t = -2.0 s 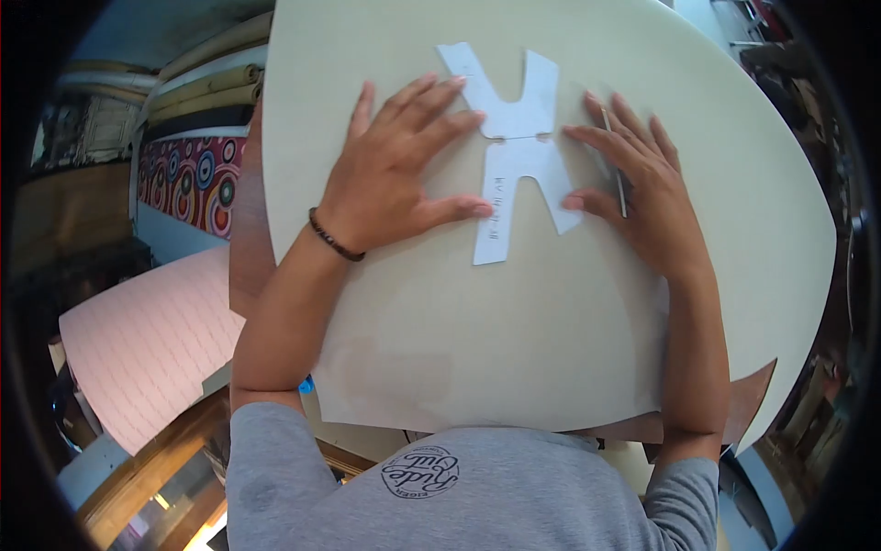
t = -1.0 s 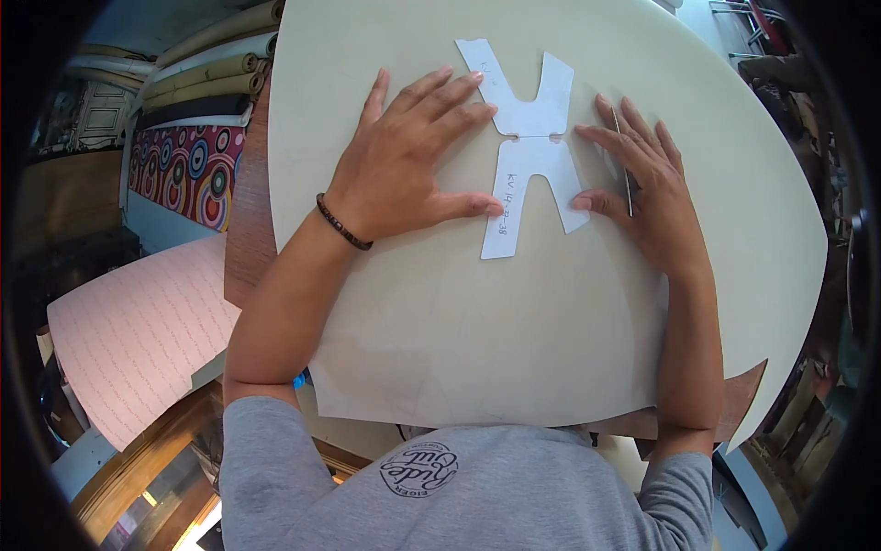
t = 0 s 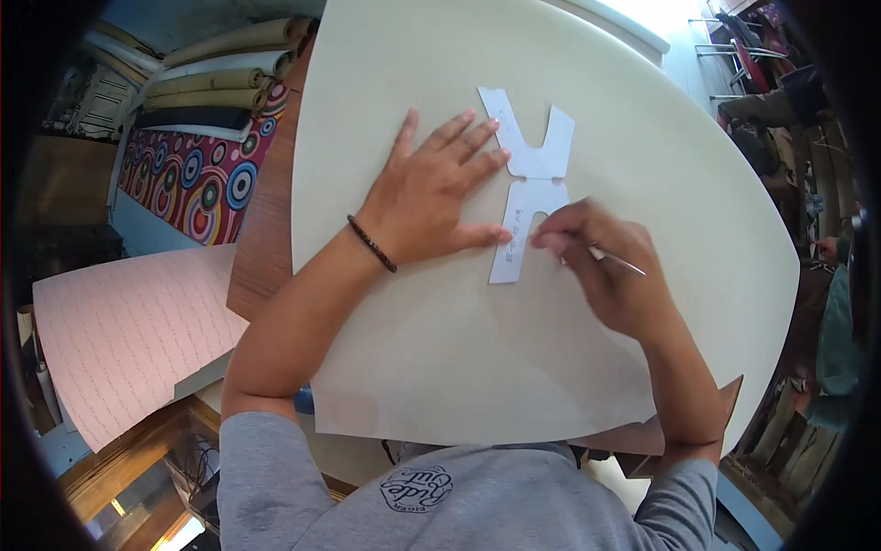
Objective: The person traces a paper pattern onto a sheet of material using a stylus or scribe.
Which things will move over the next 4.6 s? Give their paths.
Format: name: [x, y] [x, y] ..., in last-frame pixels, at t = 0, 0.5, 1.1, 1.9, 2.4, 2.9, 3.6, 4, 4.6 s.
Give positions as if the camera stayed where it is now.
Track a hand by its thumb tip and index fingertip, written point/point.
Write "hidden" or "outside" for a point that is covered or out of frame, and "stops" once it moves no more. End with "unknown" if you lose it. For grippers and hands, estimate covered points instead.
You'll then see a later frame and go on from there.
thin metal stylus: [606, 253] [523, 263] [553, 206] [543, 167] [555, 161] [531, 141] [498, 59] [521, 65] [524, 106]
left hand: [501, 231]/[502, 154] [506, 223]/[503, 151] [500, 223]/[502, 151] [496, 253]/[502, 131] [494, 255]/[498, 128] [493, 255]/[480, 166] [493, 257]/[503, 158] [495, 256]/[504, 157] [495, 254]/[517, 162]
right hand: [554, 242]/[550, 230] [499, 276]/[510, 272] [531, 217]/[529, 214] [524, 177]/[525, 176] [539, 168]/[536, 166] [514, 151]/[517, 155] [482, 67]/[483, 70] [509, 71]/[505, 75] [527, 103]/[527, 105]

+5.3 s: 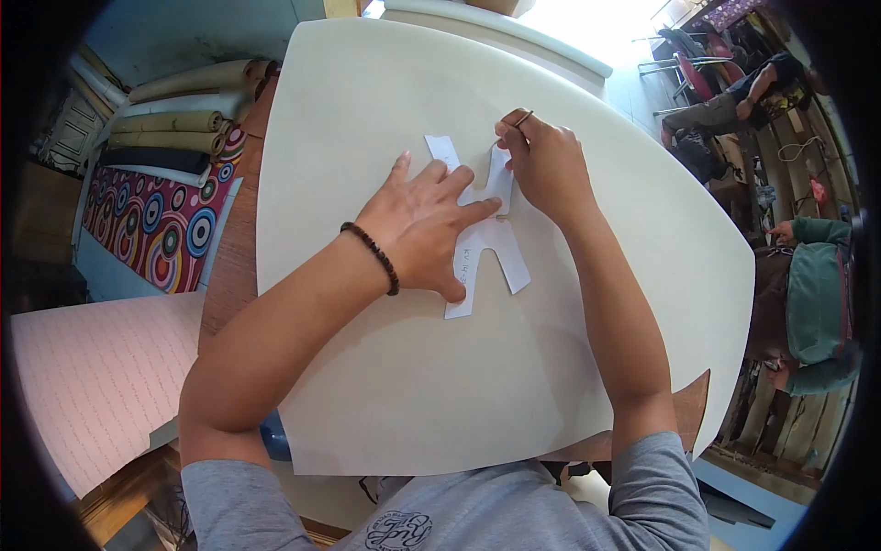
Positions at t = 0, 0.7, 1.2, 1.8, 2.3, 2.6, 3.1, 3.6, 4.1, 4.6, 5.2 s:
thin metal stylus: [516, 125] [541, 149] [533, 199] [537, 208] [564, 280] [550, 284] [530, 278] [506, 301] [506, 308] [480, 314] [553, 205]
left hand: [453, 290]/[489, 204] [449, 288]/[489, 205] [452, 296]/[480, 218] [449, 292]/[491, 242] [446, 294]/[494, 245] [444, 291]/[493, 242] [447, 287]/[475, 216] [450, 288]/[477, 217] [457, 274]/[481, 218] [460, 258]/[478, 217] [454, 258]/[460, 194]
right hand: [506, 129]/[504, 135] [530, 155]/[527, 159] [518, 202]/[521, 208] [523, 211]/[522, 213] [548, 280]/[551, 283] [532, 284]/[536, 285] [522, 283]/[522, 281] [481, 307]/[484, 301] [480, 313]/[486, 311] [460, 323]/[459, 318] [546, 201]/[534, 205]

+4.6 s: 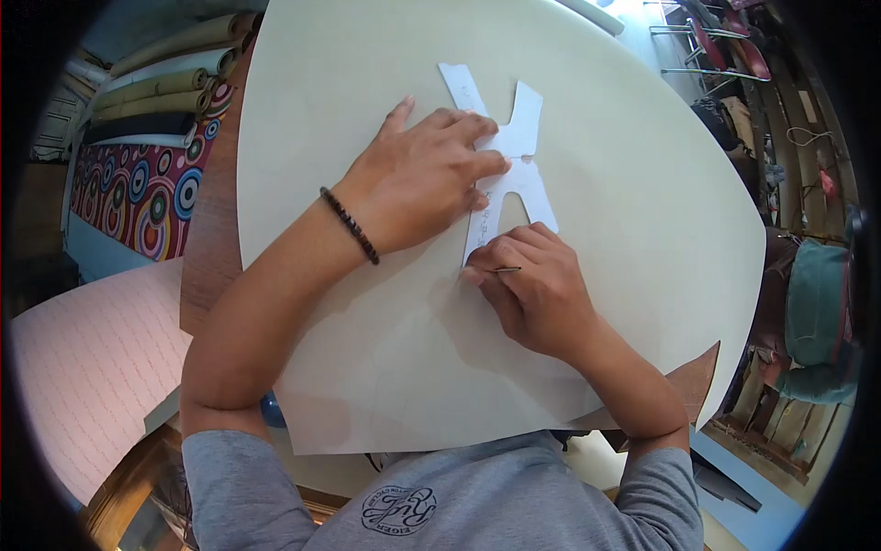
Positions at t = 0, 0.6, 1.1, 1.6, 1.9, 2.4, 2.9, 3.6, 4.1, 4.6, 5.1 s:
paper pattern, white on one side and pink on the other: [516, 164] [516, 164] [469, 169] [627, 148] [603, 166] [600, 163] [595, 159] [597, 164] stops
thin metal stylus: [501, 270] [584, 150] [676, 198] [718, 185] [621, 186] [617, 179] [616, 188] [645, 172] stops
left hand: [475, 205]/[498, 159] [469, 205]/[478, 132] [398, 213]/[392, 169] [556, 95]/[581, 87] [537, 154]/[549, 133] [552, 209]/[559, 140] [555, 213]/[554, 141] [552, 210]/[553, 139] stops
right hand: [477, 280]/[478, 274] [578, 145]/[562, 149] [676, 186]/[650, 177] [720, 186]/[715, 164] [604, 215]/[609, 167] [600, 211]/[605, 160] [598, 213]/[602, 162] [609, 212]/[632, 152] stops

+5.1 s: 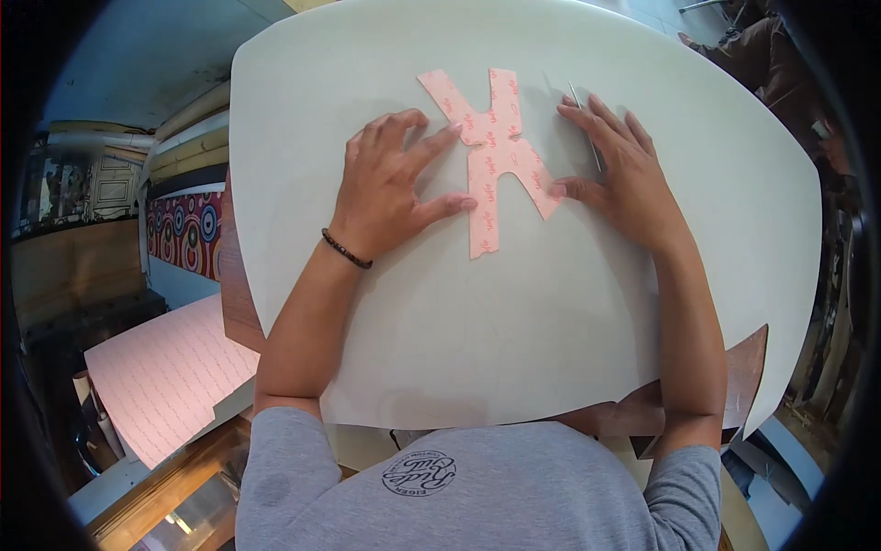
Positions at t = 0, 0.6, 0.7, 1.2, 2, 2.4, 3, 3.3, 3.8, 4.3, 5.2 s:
thin metal stylus: [585, 128] [586, 128] [586, 128] [504, 228] [524, 143] [481, 157] [493, 117] [479, 113] [421, 46] [458, 36] [505, 32]
left hand: [470, 204]/[455, 129] [470, 205]/[456, 136] [470, 206]/[456, 137] [474, 197]/[460, 138] [478, 201]/[457, 138] [481, 225]/[446, 128] [475, 229]/[442, 127] [473, 227]/[441, 135] [476, 235]/[464, 139] [478, 231]/[469, 133] [477, 228]/[473, 135]
right hand: [553, 189]/[568, 110] [556, 195]/[566, 109] [556, 196]/[567, 108] [491, 241]/[497, 230] [501, 149]/[498, 152] [460, 176]/[473, 172] [474, 125]/[483, 125] [457, 122]/[468, 120] [407, 55]/[422, 57] [441, 43]/[451, 50] [489, 39]/[495, 48]

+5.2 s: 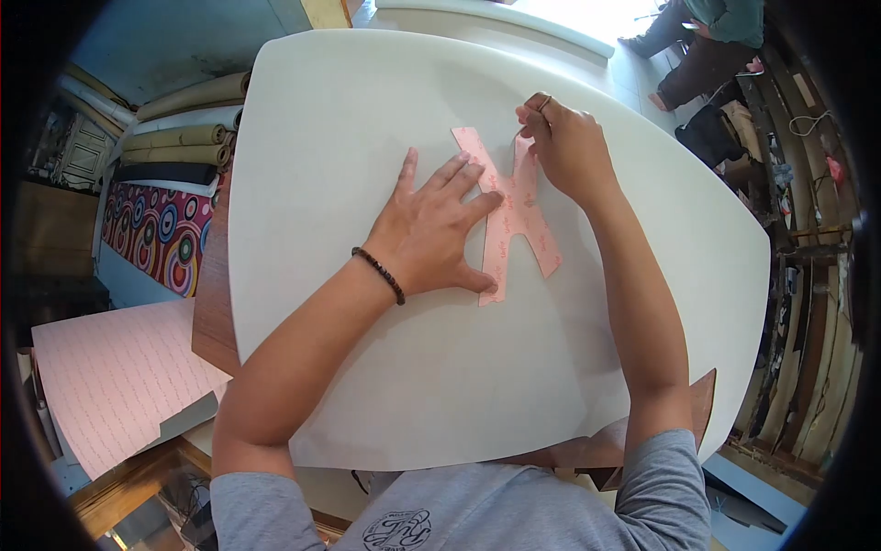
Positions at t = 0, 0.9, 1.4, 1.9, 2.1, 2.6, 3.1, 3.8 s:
thin metal stylus: [538, 109] [557, 130] [560, 170] [553, 187] [551, 192] [587, 246] [587, 257] [538, 227]
left hand: [482, 279]/[492, 196] [481, 283]/[518, 203] [477, 279]/[513, 203] [479, 281]/[515, 213] [479, 281]/[520, 224] [477, 284]/[523, 232] [478, 280]/[523, 230] [476, 277]/[501, 210]
right hand: [525, 112]/[524, 120] [546, 126]/[548, 135] [547, 167]/[549, 172] [540, 185]/[544, 187] [535, 191]/[537, 192] [572, 243]/[573, 246] [574, 253]/[578, 262] [534, 230]/[540, 227]

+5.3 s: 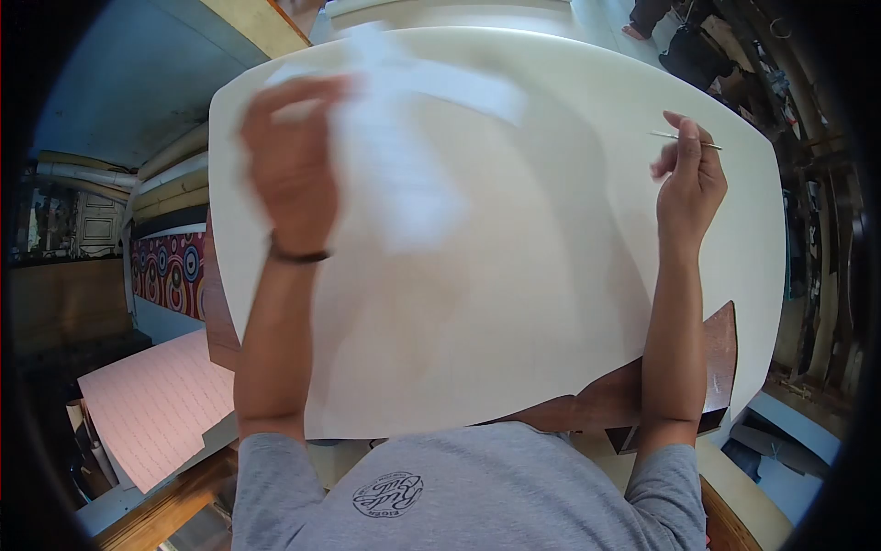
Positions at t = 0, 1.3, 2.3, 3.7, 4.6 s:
paper pattern, white on one side and pink on the other: [385, 110] [416, 185] [409, 199] [415, 198] [416, 198]
thin metal stylus: [686, 139] hidden [476, 187] [495, 176] [497, 178]
large cream sheet of material: [482, 220] [458, 243] [430, 242] stops
left hand: [337, 119]/[344, 86] [415, 445]/[403, 432] [393, 245]/[380, 181] stops
right hand: [687, 122]/[662, 120] [527, 231]/[530, 186] [445, 223]/[458, 175] [459, 235]/[481, 168] [459, 242]/[481, 171]

